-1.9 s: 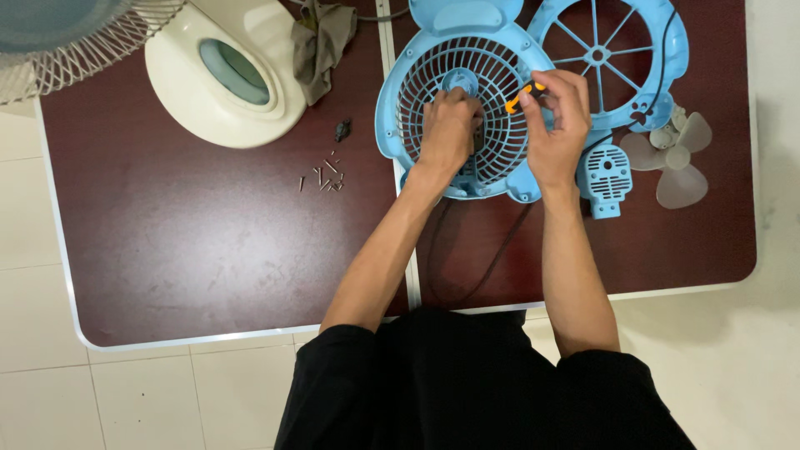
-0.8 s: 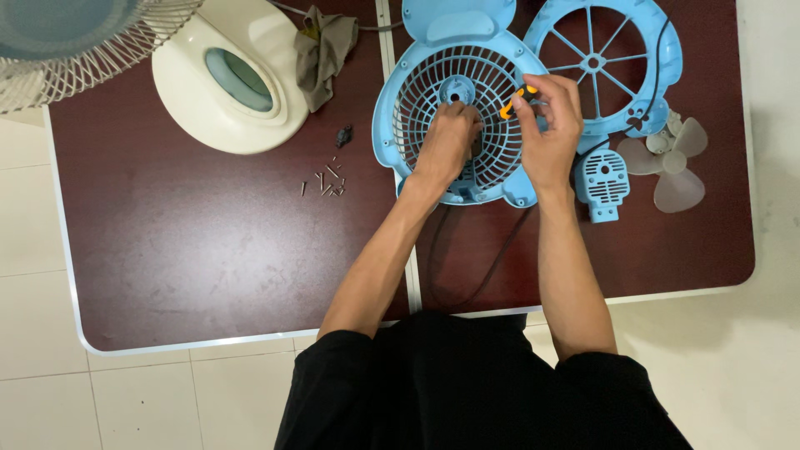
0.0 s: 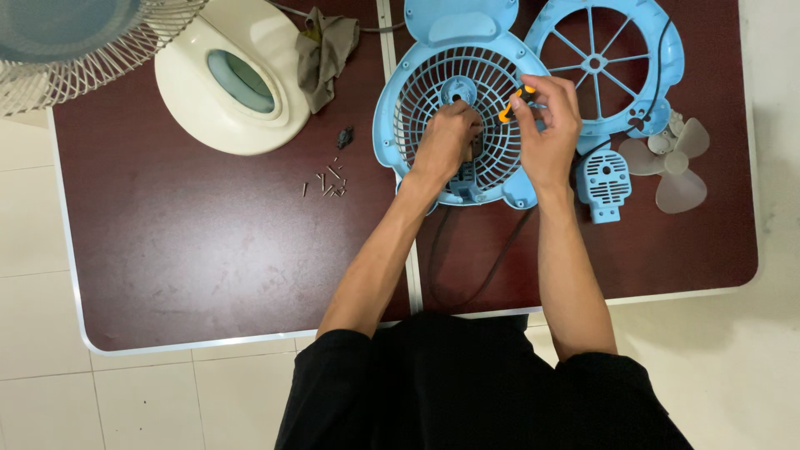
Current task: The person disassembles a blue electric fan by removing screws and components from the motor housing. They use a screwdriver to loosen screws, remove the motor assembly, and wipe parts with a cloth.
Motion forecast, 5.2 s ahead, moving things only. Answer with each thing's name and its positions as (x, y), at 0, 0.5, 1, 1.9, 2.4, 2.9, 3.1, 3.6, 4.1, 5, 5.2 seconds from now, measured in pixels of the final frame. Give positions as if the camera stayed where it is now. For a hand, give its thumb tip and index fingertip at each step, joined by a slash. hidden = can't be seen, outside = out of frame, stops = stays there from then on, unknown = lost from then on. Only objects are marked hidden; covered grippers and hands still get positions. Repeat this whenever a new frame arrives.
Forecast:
orange and black screwdriver: (514, 104) (509, 103) (497, 108) (492, 107) (507, 104) (512, 102) (506, 106) (499, 110) stops
right hand: (513, 101)/(520, 80) (517, 101)/(530, 79) (505, 105)/(507, 89) (493, 113)/(500, 93) (512, 99)/(516, 83) (519, 99)/(528, 80) (513, 105)/(519, 85) (506, 108)/(510, 92) (506, 108)/(511, 92) (496, 107)/(497, 90) (496, 110)/(500, 91)

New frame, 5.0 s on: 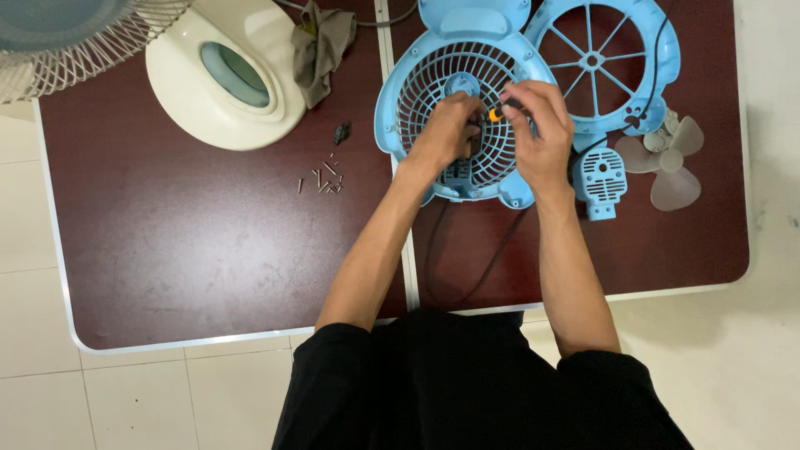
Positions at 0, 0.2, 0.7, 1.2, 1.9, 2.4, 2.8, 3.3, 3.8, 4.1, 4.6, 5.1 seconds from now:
orange and black screwdriver: (501, 111) (501, 107) (498, 105) (513, 100) hidden hidden (491, 131) (490, 132) (491, 132) (497, 127) (495, 120) (517, 116)
left hand: (476, 133)/(484, 113) (470, 133)/(486, 106) (479, 129)/(483, 117) (482, 131)/(483, 115) (474, 131)/(486, 120) (479, 127)/(477, 118) (476, 127)/(483, 121) (478, 131)/(490, 116) (479, 132)/(478, 124) (465, 149)/(466, 117) (467, 149)/(463, 114) (479, 147)/(471, 99)
right hand: (502, 102)/(504, 84) (502, 104)/(506, 85) (507, 100)/(508, 85) (520, 88)/(527, 68) (569, 84)/(557, 75) (475, 154)/(492, 120) (468, 156)/(497, 123) (469, 155)/(498, 118) (471, 156)/(496, 117) (479, 139)/(493, 121) (482, 120)/(492, 110) (488, 123)/(494, 117)

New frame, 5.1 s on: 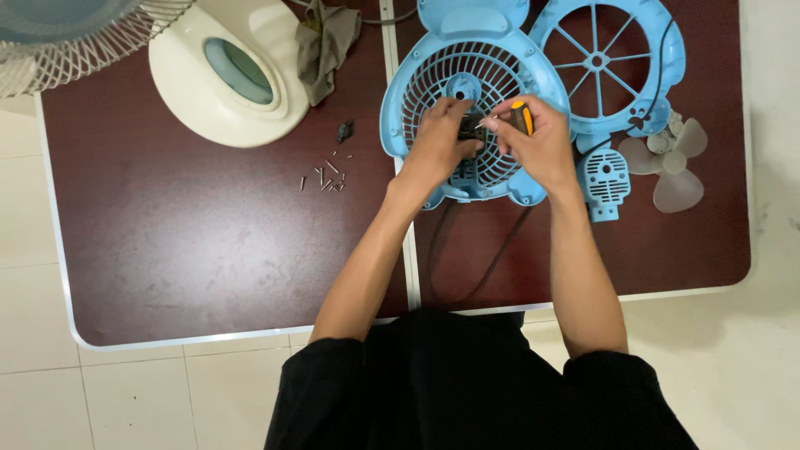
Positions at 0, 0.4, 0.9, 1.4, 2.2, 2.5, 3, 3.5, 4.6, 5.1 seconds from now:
orange and black screwdriver: (518, 116) (507, 137) (502, 138) (527, 150) (494, 112) (480, 111) (477, 111) (476, 112) (467, 105) (461, 110)
long metal screw: (481, 124) (469, 144) (400, 163) (349, 170) hidden hidden hidden hidden hidden hidden
left hand: (479, 147)/(472, 99) (462, 152)/(461, 139) (386, 168)/(387, 160) (343, 177)/(337, 172) (484, 179)/(472, 172) (496, 177)/(475, 166) (509, 210)/(472, 170) (503, 205)/(466, 172) (499, 201)/(473, 157) (494, 203)/(475, 150)
right hand: (489, 123)/(494, 117) (478, 142)/(483, 135) (484, 134)/(478, 130) (548, 111)/(525, 125) (481, 114)/(490, 97) (466, 111)/(478, 99) (463, 112)/(475, 98) (463, 112)/(474, 99) (455, 104)/(478, 102) (452, 110)/(464, 100)

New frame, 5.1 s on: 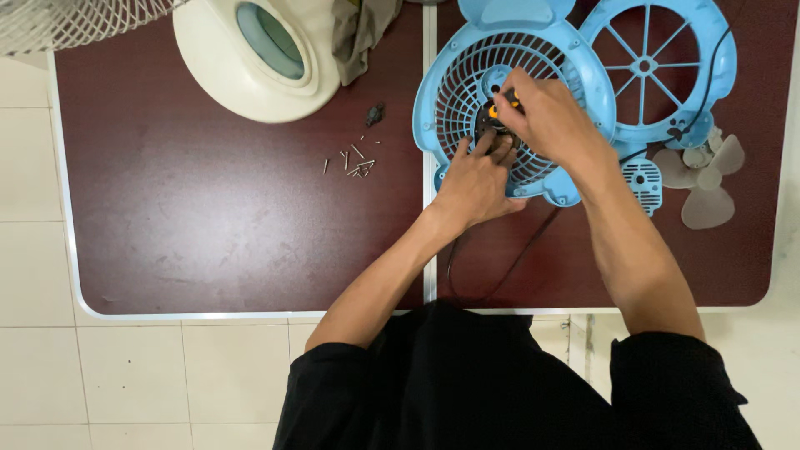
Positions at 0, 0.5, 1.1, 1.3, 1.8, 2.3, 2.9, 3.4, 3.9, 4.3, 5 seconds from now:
right hand: (494, 102)/(507, 92) (499, 89)/(527, 91) (493, 101)/(507, 95) (493, 103)/(507, 97) (493, 99)/(508, 92) (493, 97)/(512, 84) (487, 96)/(509, 85) (488, 99)/(490, 74) (505, 83)/(503, 70) (514, 83)/(507, 70) (502, 95)/(500, 82)

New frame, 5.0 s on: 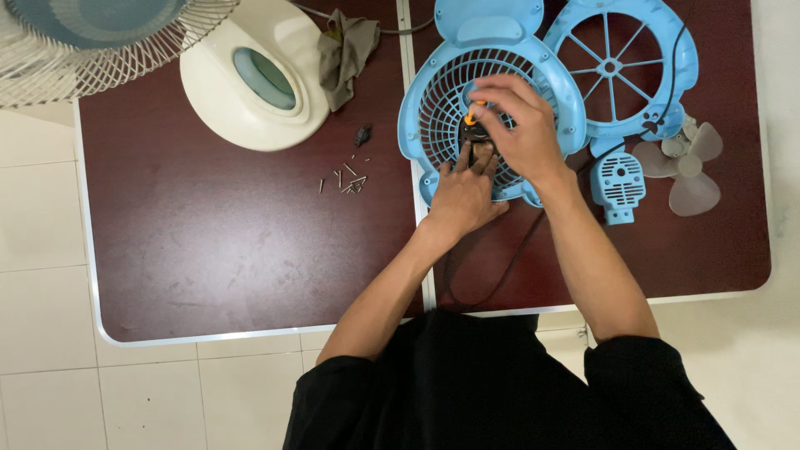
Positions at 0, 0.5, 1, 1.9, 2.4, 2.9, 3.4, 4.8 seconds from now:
left hand: (502, 209)/(491, 155) (503, 209)/(492, 158) (503, 209)/(493, 157) (455, 132)/(456, 124) (451, 145)/(449, 145) stops
right hand: (476, 110)/(473, 99) (475, 108)/(479, 93) (487, 98)/(487, 86) (488, 97)/(488, 87) (482, 103)/(497, 91) (484, 104)/(482, 93) (470, 116)/(483, 103) (480, 105)/(481, 90)

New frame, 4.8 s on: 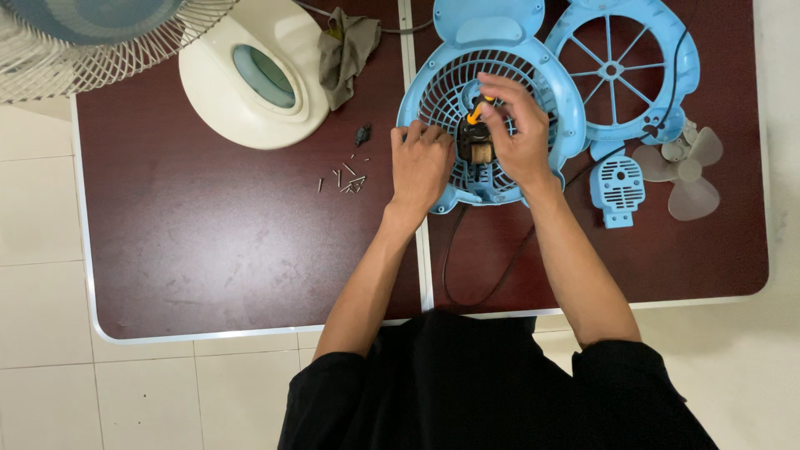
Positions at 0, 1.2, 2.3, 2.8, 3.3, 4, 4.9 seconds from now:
left hand: (451, 144)/(448, 144) (451, 143)/(449, 144) (449, 141)/(448, 140) (445, 137)/(456, 112) (454, 141)/(458, 129) (455, 135)/(466, 119) (460, 136)/(458, 126)
right hand: (481, 106)/(482, 90) (481, 106)/(484, 88) (482, 108)/(485, 92) (486, 107)/(482, 97) (486, 106)/(486, 92) (485, 110)/(491, 91) (490, 104)/(499, 90)

